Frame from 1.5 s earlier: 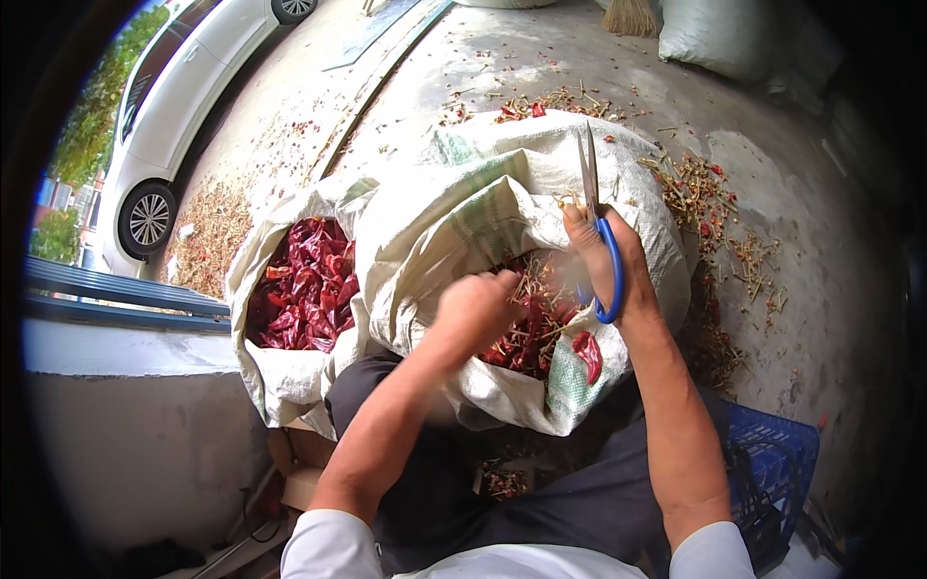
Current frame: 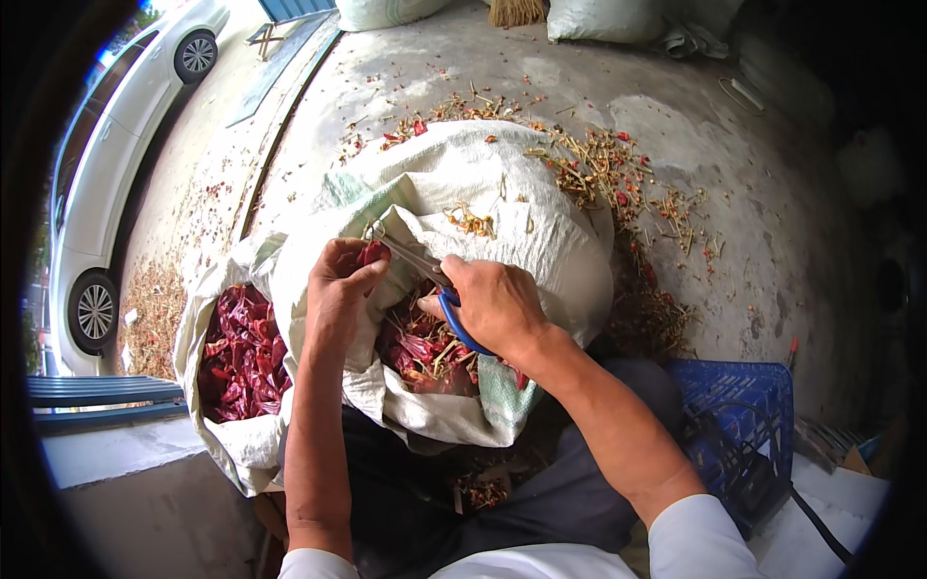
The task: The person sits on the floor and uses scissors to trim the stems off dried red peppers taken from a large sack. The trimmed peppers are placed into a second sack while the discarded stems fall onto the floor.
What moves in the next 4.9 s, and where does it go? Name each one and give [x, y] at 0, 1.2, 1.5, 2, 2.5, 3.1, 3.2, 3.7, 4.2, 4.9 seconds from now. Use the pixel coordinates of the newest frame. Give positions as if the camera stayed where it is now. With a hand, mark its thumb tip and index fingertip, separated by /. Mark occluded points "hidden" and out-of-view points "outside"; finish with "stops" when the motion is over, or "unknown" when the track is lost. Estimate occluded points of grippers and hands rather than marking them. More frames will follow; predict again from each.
blue-handled scissors: [440, 287] [433, 289] [433, 292] [436, 289] [436, 285] [433, 284] [434, 284] [431, 286] [431, 282] [551, 196]
bunch of dried red peppers: [368, 258] [375, 270] [379, 273] [377, 268] [368, 263] [370, 264] [377, 265] [388, 271] [386, 272] hidden
left hand: [380, 266]/[367, 248] [386, 268]/[373, 255] [392, 266]/[386, 254] [380, 254]/[393, 253] [370, 247]/[383, 239] [384, 261]/[389, 245] [388, 268]/[393, 249] [398, 274]/[392, 264] [388, 261]/[389, 262] [424, 304]/[418, 295]
right hand: [427, 302]/[463, 282] [419, 305]/[453, 289] [420, 308]/[451, 293] [430, 301]/[454, 281] [422, 303]/[451, 280] [419, 302]/[448, 282] [420, 302]/[449, 282] [418, 303]/[446, 286] [398, 299]/[424, 298] [573, 171]/[535, 182]

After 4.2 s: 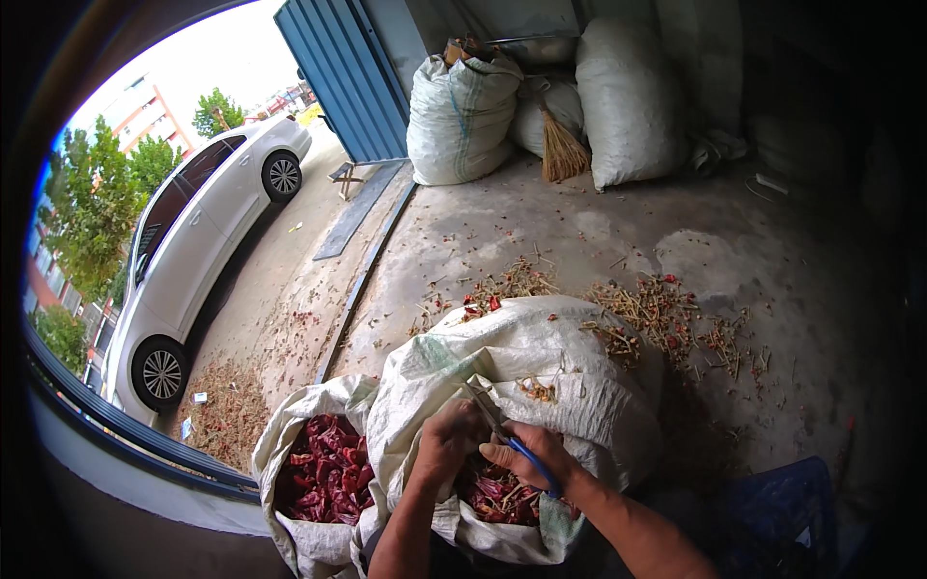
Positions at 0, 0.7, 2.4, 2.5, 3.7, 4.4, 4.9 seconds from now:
blue-handled scissors: [505, 437] [596, 369] [564, 390] [560, 392] [503, 434] stops
left hand: [473, 420]/[474, 420] [498, 452]/[493, 445] [470, 433]/[468, 423] [467, 429]/[465, 419] [453, 401]/[459, 393] [453, 399]/[457, 404] [456, 397]/[463, 401]
right hand: [481, 448]/[499, 448] [610, 347]/[584, 358] [545, 375]/[543, 402] [539, 379]/[541, 405] [489, 448]/[517, 434] [480, 446]/[513, 429] [476, 441]/[506, 438]

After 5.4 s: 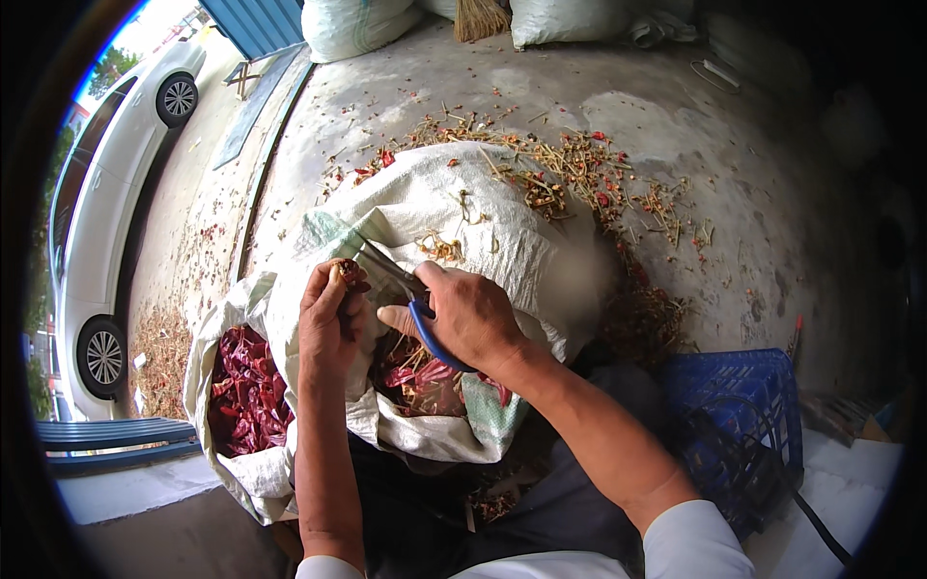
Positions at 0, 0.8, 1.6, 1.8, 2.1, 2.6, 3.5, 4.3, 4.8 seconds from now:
blue-handled scissors: [413, 294] [399, 312] [394, 321] [386, 319] [390, 323] [386, 314] [379, 318] [384, 293] [415, 269]
bunch of dried red peppers: [350, 278] [337, 287] [336, 289] [334, 288] [333, 285] [333, 293] [334, 299] [301, 306] hidden
left hand: [340, 274]/[346, 266] [333, 276]/[339, 270] [324, 283]/[329, 273] [319, 287]/[325, 274] [330, 278]/[330, 271] [318, 291]/[330, 289] [324, 289]/[332, 286] [292, 296]/[297, 296] [372, 347]/[367, 339]
right hand: [385, 314]/[431, 291] [382, 333]/[422, 313] [362, 334]/[396, 339] [375, 313]/[380, 355] [358, 338]/[406, 332] [364, 344]/[406, 308] [371, 335]/[399, 311] [375, 314]/[406, 290] [386, 283]/[434, 269]

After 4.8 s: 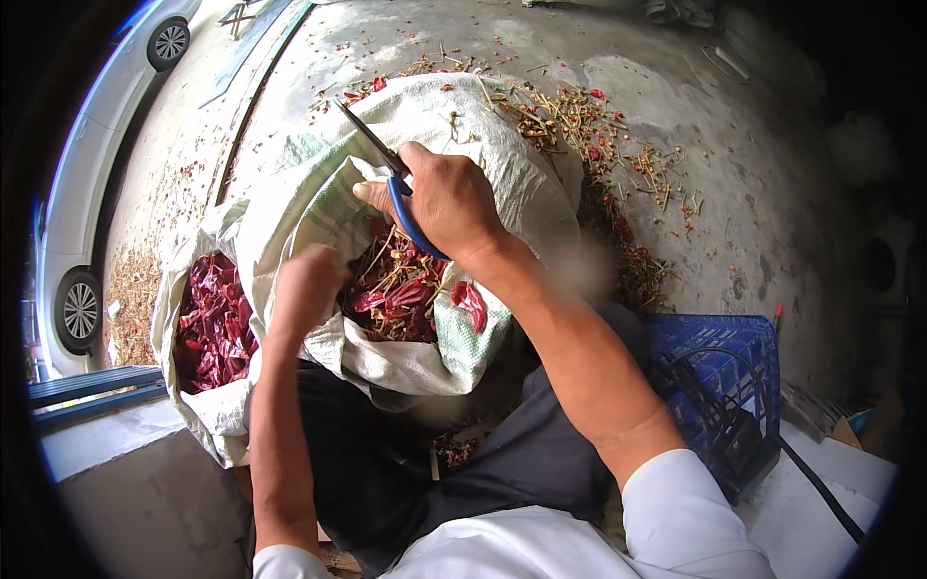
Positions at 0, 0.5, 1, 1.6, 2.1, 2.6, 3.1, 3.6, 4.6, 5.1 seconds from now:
blue-handled scissors: [394, 177] [426, 179] [410, 193] [410, 192] [384, 232] [373, 230] [379, 227] [381, 198] [478, 141] [425, 161]
bunch of dried red peppers: hidden [373, 235] [346, 246] [346, 234] [277, 221] [299, 214] [326, 205] [320, 202] [334, 206] [341, 208]
left hand: [342, 269]/[337, 262] [371, 255]/[376, 231] [365, 258]/[362, 254] [358, 242]/[359, 241] [284, 215]/[288, 207] [304, 211]/[305, 196] [343, 206]/[339, 203] [331, 199]/[339, 197] [398, 258]/[405, 240] [341, 212]/[349, 203]
right hand: [362, 188]/[415, 179] [396, 189]/[448, 187] [384, 209]/[425, 197] [373, 205]/[416, 198] [364, 247]/[402, 219] [356, 248]/[390, 221] [363, 242]/[396, 225] [372, 169]/[362, 217] [475, 99]/[450, 131] [387, 170]/[406, 185]

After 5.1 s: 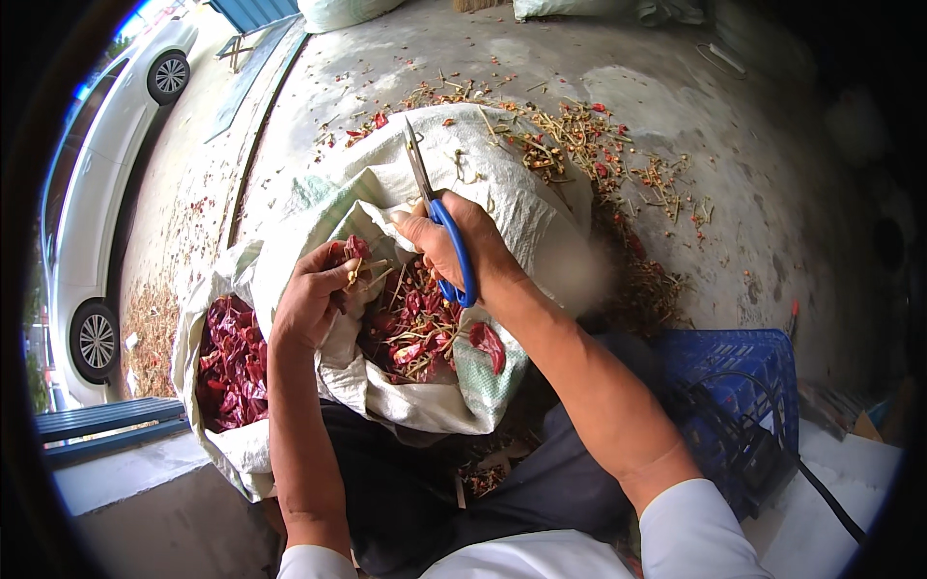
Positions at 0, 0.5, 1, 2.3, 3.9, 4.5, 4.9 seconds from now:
blue-handled scissors: [433, 207] [407, 229] [415, 225] [384, 272] [377, 272] [391, 261] [378, 267]
bunch of dried red peppers: [353, 256] [364, 265] [353, 256] [300, 255] [314, 256] stops
left hand: [355, 260]/[362, 250] [379, 281]/[385, 266] [357, 245]/[359, 243] [317, 242]/[308, 229] [319, 230]/[320, 228] [316, 233]/[320, 220] [321, 240]/[319, 235]
right hand: [396, 220]/[416, 232] [387, 260]/[406, 240] [397, 257]/[398, 244] [376, 293]/[400, 268] [348, 286]/[375, 290] [368, 271]/[407, 258] [376, 281]/[398, 257]

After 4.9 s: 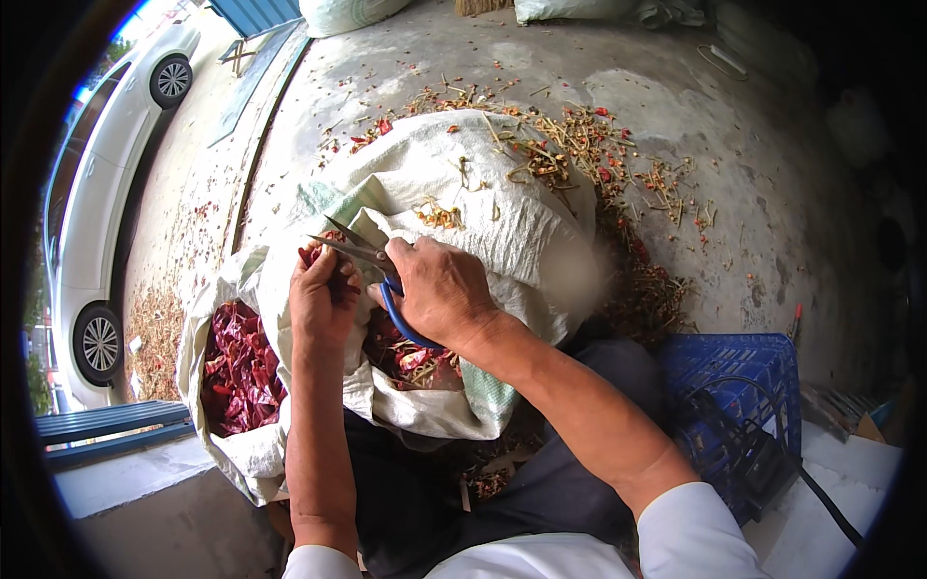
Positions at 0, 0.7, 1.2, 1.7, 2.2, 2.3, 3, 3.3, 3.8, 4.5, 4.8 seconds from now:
blue-handled scissors: [385, 274] [383, 277] [402, 242] [432, 227] [429, 245] [425, 247] [401, 284] [400, 279] [392, 283] [471, 207] [474, 203]
bunch of dried red peppers: [327, 259] [324, 266] [230, 324] hidden hidden hidden hidden hidden hidden hidden hidden
small dried red pepper: hidden hidden hidden hidden [365, 277] [351, 265] [339, 257] [336, 253] [336, 253] [352, 260] hidden
left hand: [328, 246]/[326, 241] [328, 255]/[328, 251] [236, 300]/[232, 295] [386, 332]/[387, 328] [368, 290]/[370, 272] [360, 277]/[363, 258] [351, 267]/[349, 252] [349, 263]/[354, 255] [348, 262]/[351, 251] [375, 259]/[373, 256] [402, 289]/[403, 274]
right hand: [384, 287]/[405, 263] [396, 275]/[405, 270] [371, 255]/[422, 254] [384, 239]/[425, 251] [394, 254]/[434, 250] [394, 261]/[435, 252] [396, 296]/[419, 275] [402, 285]/[420, 270] [368, 299]/[398, 293] [431, 199]/[446, 225] [435, 186]/[441, 217]

